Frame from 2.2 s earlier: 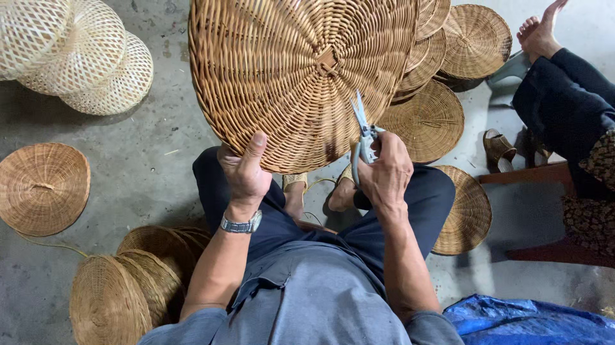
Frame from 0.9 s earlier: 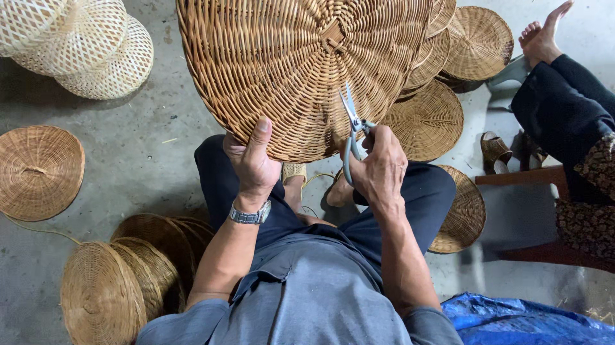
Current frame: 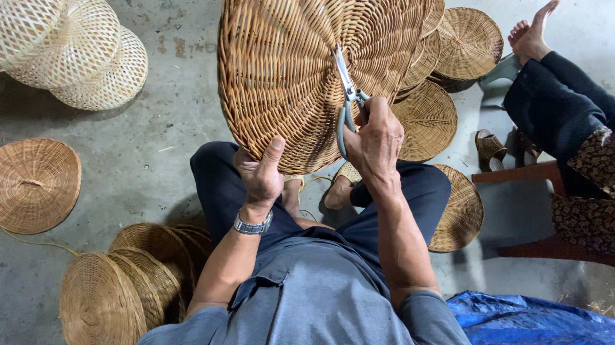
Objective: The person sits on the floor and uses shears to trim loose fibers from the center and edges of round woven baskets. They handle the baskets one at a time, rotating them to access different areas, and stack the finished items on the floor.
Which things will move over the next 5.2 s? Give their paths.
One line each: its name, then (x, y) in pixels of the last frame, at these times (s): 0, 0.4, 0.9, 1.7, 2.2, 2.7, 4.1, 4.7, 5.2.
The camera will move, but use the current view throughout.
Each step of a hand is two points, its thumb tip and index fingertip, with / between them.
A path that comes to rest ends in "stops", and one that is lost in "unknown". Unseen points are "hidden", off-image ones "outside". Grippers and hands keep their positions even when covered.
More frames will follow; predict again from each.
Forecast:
round brown wicker lid: (325, 56) (324, 55) (294, 49) (290, 46) (284, 44) (281, 41) (346, 91) (331, 113) (317, 118)
grey-handled shears: (350, 96) (345, 95) (439, 126) (372, 144) (368, 147) (410, 118) (456, 126) (442, 109) (428, 111)
left hand: (278, 140)/(276, 122) (277, 140)/(276, 122) (228, 119)/(223, 95) (232, 112)/(227, 91) (219, 108)/(213, 86) (227, 110)/(222, 90) (243, 124)/(242, 98) (325, 139)/(330, 114) (327, 129)/(325, 105)
right hand: (342, 111)/(367, 118) (340, 114)/(362, 117) (421, 123)/(421, 130) (360, 152)/(380, 142) (357, 157)/(380, 148) (390, 125)/(388, 125) (442, 139)/(437, 132) (425, 134)/(421, 119) (410, 136)/(407, 116)

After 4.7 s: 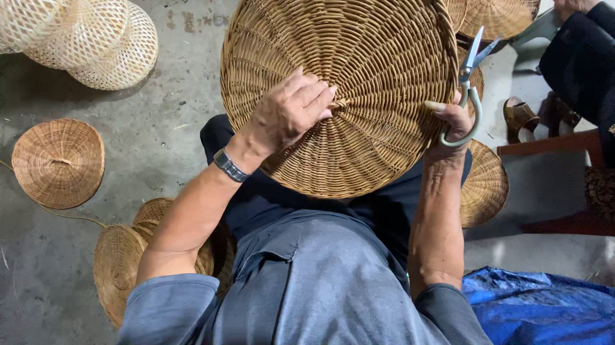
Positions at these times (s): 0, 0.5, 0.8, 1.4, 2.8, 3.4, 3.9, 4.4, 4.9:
round brown wicker lid: (338, 88) (323, 94) (319, 92) (329, 107) (331, 106) (337, 100) (350, 98) (341, 97) (324, 95)
grey-handled shears: (465, 79) (449, 82) (449, 86) (431, 120) (437, 112) (446, 115) (477, 101) (456, 106) (476, 113)
left hand: (332, 117)/(336, 89) (333, 106)/(330, 80) (321, 101)/(317, 85) (315, 117)/(314, 98) (321, 117)/(321, 91) (321, 120)/(316, 93) (246, 88)/(196, 53) (250, 116)/(267, 98) (254, 131)/(268, 108)
right hand: (445, 108)/(440, 91) (427, 111)/(425, 88) (427, 101)/(428, 93) (405, 140)/(398, 116) (417, 136)/(410, 116) (422, 139)/(416, 111) (455, 126)/(449, 98) (446, 123)/(436, 109) (439, 108)/(462, 113)

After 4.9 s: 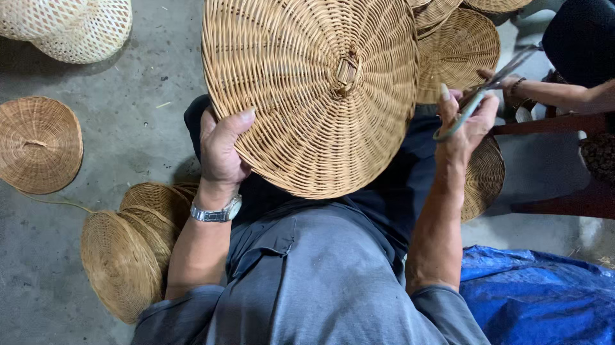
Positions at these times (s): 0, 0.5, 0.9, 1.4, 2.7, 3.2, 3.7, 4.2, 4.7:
round brown wicker lid: (319, 73) (312, 97) (314, 106) (319, 98) (315, 88) (315, 84) (319, 84) (329, 79) (302, 69)
grey-handled shears: (483, 91) (391, 90) (385, 94) (389, 75) (324, 143) (317, 164) (312, 158) (363, 146) (430, 100)
left hand: (244, 114)/(259, 88) (221, 38)/(250, 57) (217, 12)/(239, 24) (221, 21)/(239, 25) (216, 52)/(246, 48) (225, 80)/(247, 79) (224, 90)/(242, 63) (235, 104)/(250, 77) (205, 125)/(215, 99)
right hand: (444, 85)/(468, 91) (355, 117)/(383, 69) (352, 114)/(378, 80) (349, 105)/(386, 77) (332, 154)/(342, 105) (340, 161)/(335, 128) (336, 154)/(337, 126) (362, 140)/(389, 115) (406, 115)/(400, 99)

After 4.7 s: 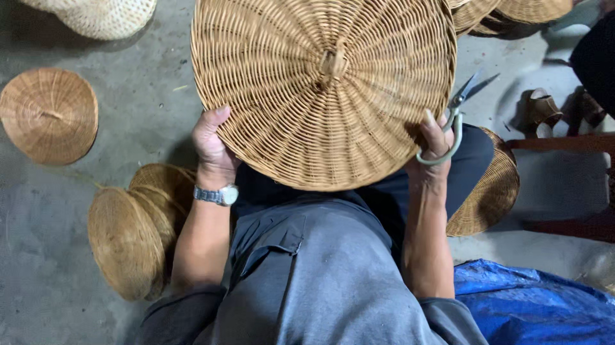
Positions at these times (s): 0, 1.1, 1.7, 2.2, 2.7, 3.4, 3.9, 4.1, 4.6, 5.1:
round brown wicker lid: (327, 63) (294, 83) (293, 79) (293, 83) (288, 68) (213, 35) (234, 40) (233, 41) (352, 38) (344, 59)
grey-handled shears: (455, 107) (397, 87) (396, 87) (392, 88) (398, 90) (383, 85) (391, 83) (401, 82) (465, 74) (481, 91)
left hand: (222, 111)/(235, 87) (278, 100)/(270, 87) (270, 87)/(260, 73) (272, 72)/(266, 65) (247, 55)/(251, 50) (224, 58)/(238, 49) (238, 69)/(242, 55) (251, 61)/(250, 44) (311, 35)/(307, 13) (319, 51)/(304, 26)
right hand: (428, 120)/(424, 104) (365, 106)/(369, 91) (362, 108)/(370, 94) (361, 110)/(372, 97) (375, 101)/(371, 97) (349, 102)/(359, 98) (358, 101)/(363, 91) (367, 92)/(381, 89) (421, 91)/(435, 79) (438, 111)/(439, 85)

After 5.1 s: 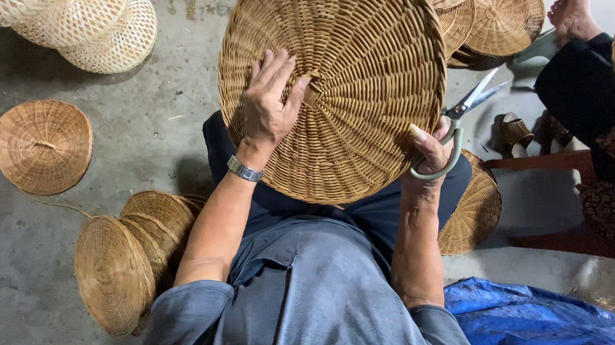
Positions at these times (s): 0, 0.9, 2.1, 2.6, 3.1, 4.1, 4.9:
round brown wicker lid: (331, 88) (337, 91) (219, 47) (122, 110) (54, 272) (131, 247) (131, 250)
grey-handled shears: (455, 115) (464, 97) (412, 119) (396, 119) (366, 125) (356, 125) (368, 122)
left hand: (307, 80)/(293, 58) (237, 104)/(253, 89) (137, 116)/(148, 91) (49, 179)/(52, 151) (12, 325)/(9, 303) (158, 282)/(177, 263) (203, 157)/(202, 154)
right hand: (419, 133)/(419, 110) (446, 116)/(436, 94) (395, 121)/(398, 125) (380, 118)/(376, 122) (348, 126)/(354, 130) (339, 130)/(345, 134) (353, 127)/(357, 133)

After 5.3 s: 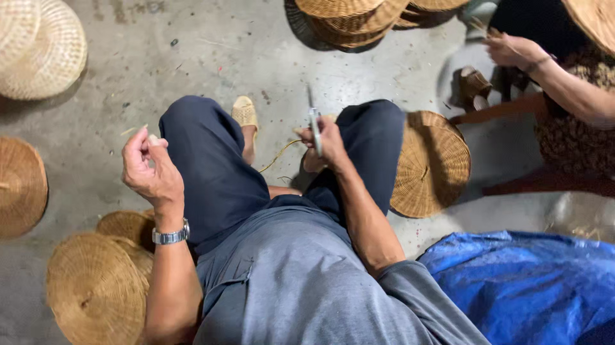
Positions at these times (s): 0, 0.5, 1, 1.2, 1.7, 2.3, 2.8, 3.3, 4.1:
grey-handled shears: (314, 120) (304, 119) (305, 96) (289, 72) (273, 59) (271, 76) (273, 86) stops
bunch of brown wicker lids: (346, 4) (346, 4) (346, 4) (346, 4) (346, 4) outside outside outside outside
left hand: (153, 140)/(146, 131) (213, 94)/(212, 85) (313, 101)/(308, 90) (298, 72)/(299, 69) (278, 54)/(283, 58) (275, 68)/(282, 79) (278, 78)/(284, 88) (278, 77)/(282, 88) (279, 73)/(284, 85)
right hand: (296, 130)/(306, 127) (288, 130)/(302, 129) (298, 109)/(311, 98) (292, 95)/(295, 75) outside outside outside outside outside/(397, 5)

